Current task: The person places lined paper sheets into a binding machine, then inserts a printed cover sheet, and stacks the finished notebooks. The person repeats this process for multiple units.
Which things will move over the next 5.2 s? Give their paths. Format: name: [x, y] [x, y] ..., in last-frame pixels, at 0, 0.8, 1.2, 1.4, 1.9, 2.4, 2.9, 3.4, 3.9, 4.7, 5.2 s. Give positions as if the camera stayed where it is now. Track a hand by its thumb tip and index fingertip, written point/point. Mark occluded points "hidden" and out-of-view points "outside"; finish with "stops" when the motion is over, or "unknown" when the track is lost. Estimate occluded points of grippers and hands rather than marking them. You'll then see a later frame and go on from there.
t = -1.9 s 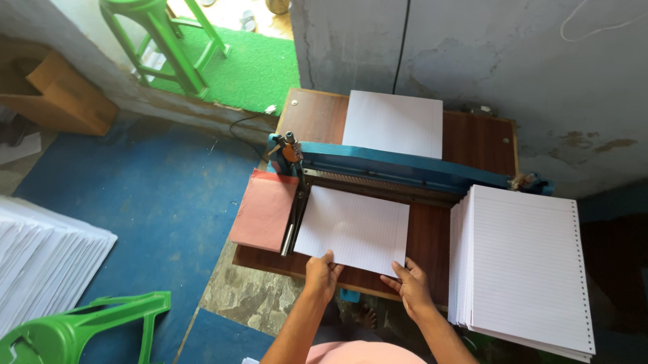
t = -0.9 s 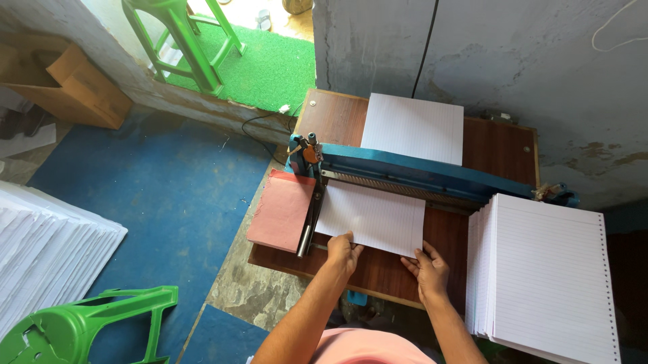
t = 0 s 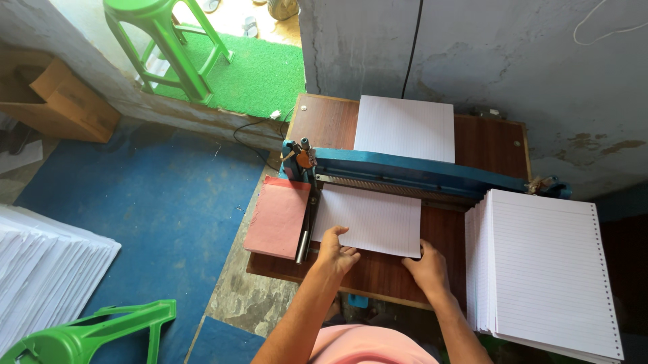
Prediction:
bunch of lined paper sheets: [369, 220] [373, 221] [374, 222] [373, 222] [375, 222] [373, 222] [371, 227] [381, 230] [426, 195] [524, 244] [552, 263]
right hand: [403, 258]/[413, 239] [411, 261]/[424, 251] [409, 261]/[424, 250] [410, 263]/[425, 251] [412, 264]/[427, 251] [420, 252]/[417, 251] [413, 267]/[412, 266] [429, 263]/[425, 262] [421, 232]/[439, 204] [553, 269]/[548, 257] [570, 288]/[573, 281]

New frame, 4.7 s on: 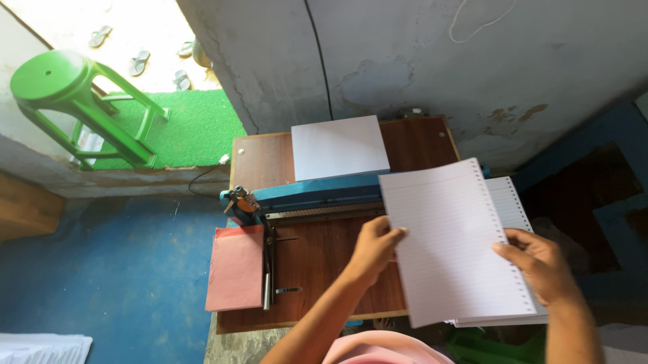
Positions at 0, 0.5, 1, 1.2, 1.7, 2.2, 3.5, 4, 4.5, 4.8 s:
bunch of lined paper sheets: [453, 243] [486, 250] [486, 251] [482, 252] [476, 251] stops
bunch of lined paper sheets: [339, 148] [339, 148] [339, 148] [339, 148] [339, 148] [339, 148] [342, 162] stops
left hand: [404, 229]/[406, 224] [436, 233]/[431, 235] [431, 234]/[423, 242] [430, 237]/[417, 239] [448, 253]/[405, 234] [425, 240]/[392, 227] [329, 181]/[336, 176] [326, 184]/[330, 184] [323, 175]/[324, 172] [328, 176]/[328, 184]
right hand: [497, 249]/[491, 238] [519, 259]/[522, 251] [514, 260]/[522, 241] [510, 259]/[524, 248] [523, 239]/[492, 247] [516, 217]/[514, 214] [366, 187]/[363, 181] [362, 198]/[366, 189] [363, 195]/[364, 188] [365, 192]/[366, 185]

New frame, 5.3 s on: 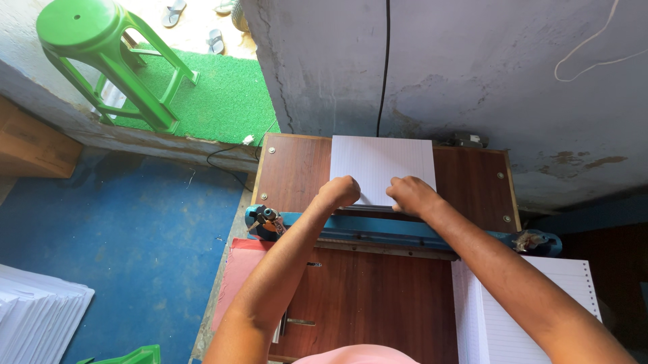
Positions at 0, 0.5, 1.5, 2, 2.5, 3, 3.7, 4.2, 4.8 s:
bunch of lined paper sheets: [384, 171] [384, 171] [383, 165] [383, 163] [383, 165] [384, 151] [370, 208] [355, 243] [355, 253]
left hand: [350, 190]/[351, 195] [357, 173]/[361, 173] [370, 173]/[370, 185] [368, 173]/[355, 188] [359, 180]/[361, 181] [353, 165]/[354, 167] [326, 237]/[327, 231] [317, 273]/[318, 267] [322, 281]/[324, 277]
right hand: [396, 209]/[398, 199] [396, 209]/[401, 200] [397, 201]/[402, 194] [398, 197]/[403, 190] [392, 187]/[406, 174] [433, 171]/[431, 170] [428, 237]/[427, 225] [416, 266]/[412, 253] [415, 272]/[416, 259]

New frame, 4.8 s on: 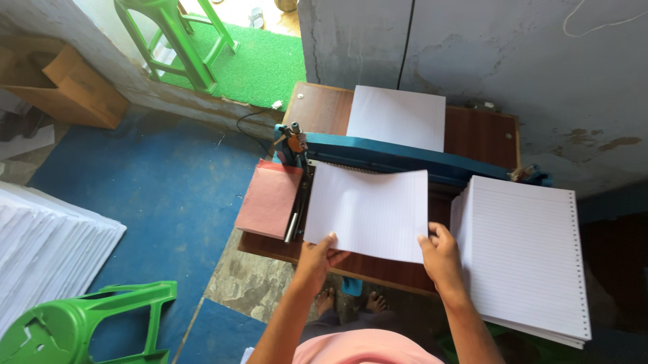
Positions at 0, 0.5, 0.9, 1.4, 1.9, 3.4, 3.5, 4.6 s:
bunch of lined paper sheets: [367, 212] [367, 235] [372, 218] [370, 211] stops
left hand: [333, 234]/[335, 233] [334, 250]/[338, 252] [342, 234]/[347, 235] [341, 217]/[345, 221] [339, 223]/[337, 231] stops
right hand: [420, 236]/[422, 226] [414, 261]/[418, 253] [419, 242]/[426, 235] [415, 229]/[421, 223] [410, 226]/[418, 220] [403, 249]/[421, 231] stops

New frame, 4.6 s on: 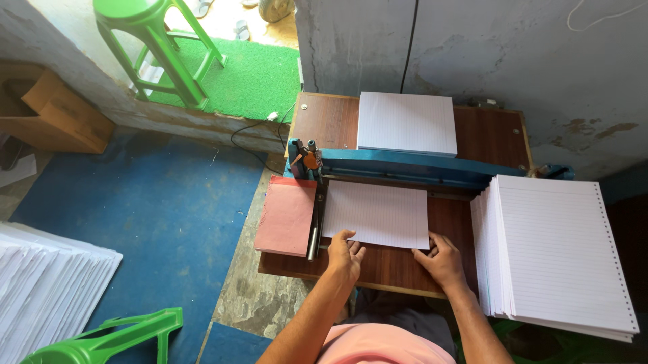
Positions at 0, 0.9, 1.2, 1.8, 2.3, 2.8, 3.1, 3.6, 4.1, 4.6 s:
bunch of lined paper sheets: [376, 214] [374, 217] [373, 220] [377, 215] [402, 185] [467, 211] [529, 236] [553, 250] [545, 249] [540, 247]
left hand: [351, 232]/[347, 238] [357, 250]/[360, 247] [378, 264]/[380, 239] [375, 227]/[379, 218] [365, 192]/[369, 188] [426, 203]/[425, 198] [485, 219]/[473, 208] [498, 234]/[483, 223] [485, 234]/[464, 205] [479, 228]/[457, 200]
right hand: [414, 250]/[428, 231] [420, 245]/[419, 244] [422, 252]/[422, 251] [450, 228]/[427, 231] [430, 202]/[429, 182] [507, 231]/[504, 221] [568, 257]/[562, 248] [584, 265]/[582, 259] [568, 261]/[578, 253] [558, 258]/[568, 248]

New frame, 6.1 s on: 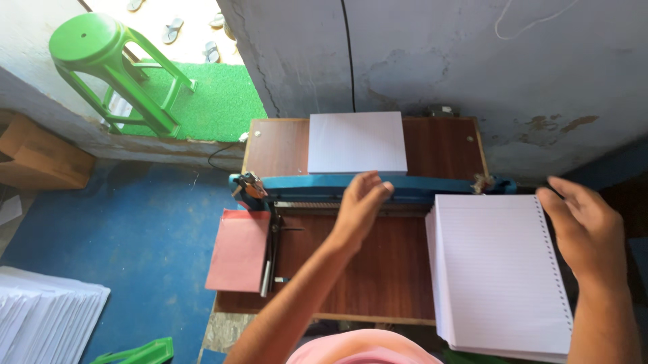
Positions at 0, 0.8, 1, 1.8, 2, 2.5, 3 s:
bunch of lined paper sheets: [356, 142] [373, 150] [374, 151] [374, 151] [373, 148] stops
left hand: [388, 186]/[376, 171] [353, 168]/[369, 162] [355, 172]/[358, 176] [351, 163]/[355, 170] [358, 157]/[357, 165] [327, 153]/[322, 161] [327, 153]/[321, 162]
right hand: [541, 192]/[555, 179] [408, 166]/[414, 152] [405, 184]/[402, 173] [400, 184]/[403, 180] [400, 185]/[405, 178] [402, 178]/[403, 175] [403, 179]/[406, 176]

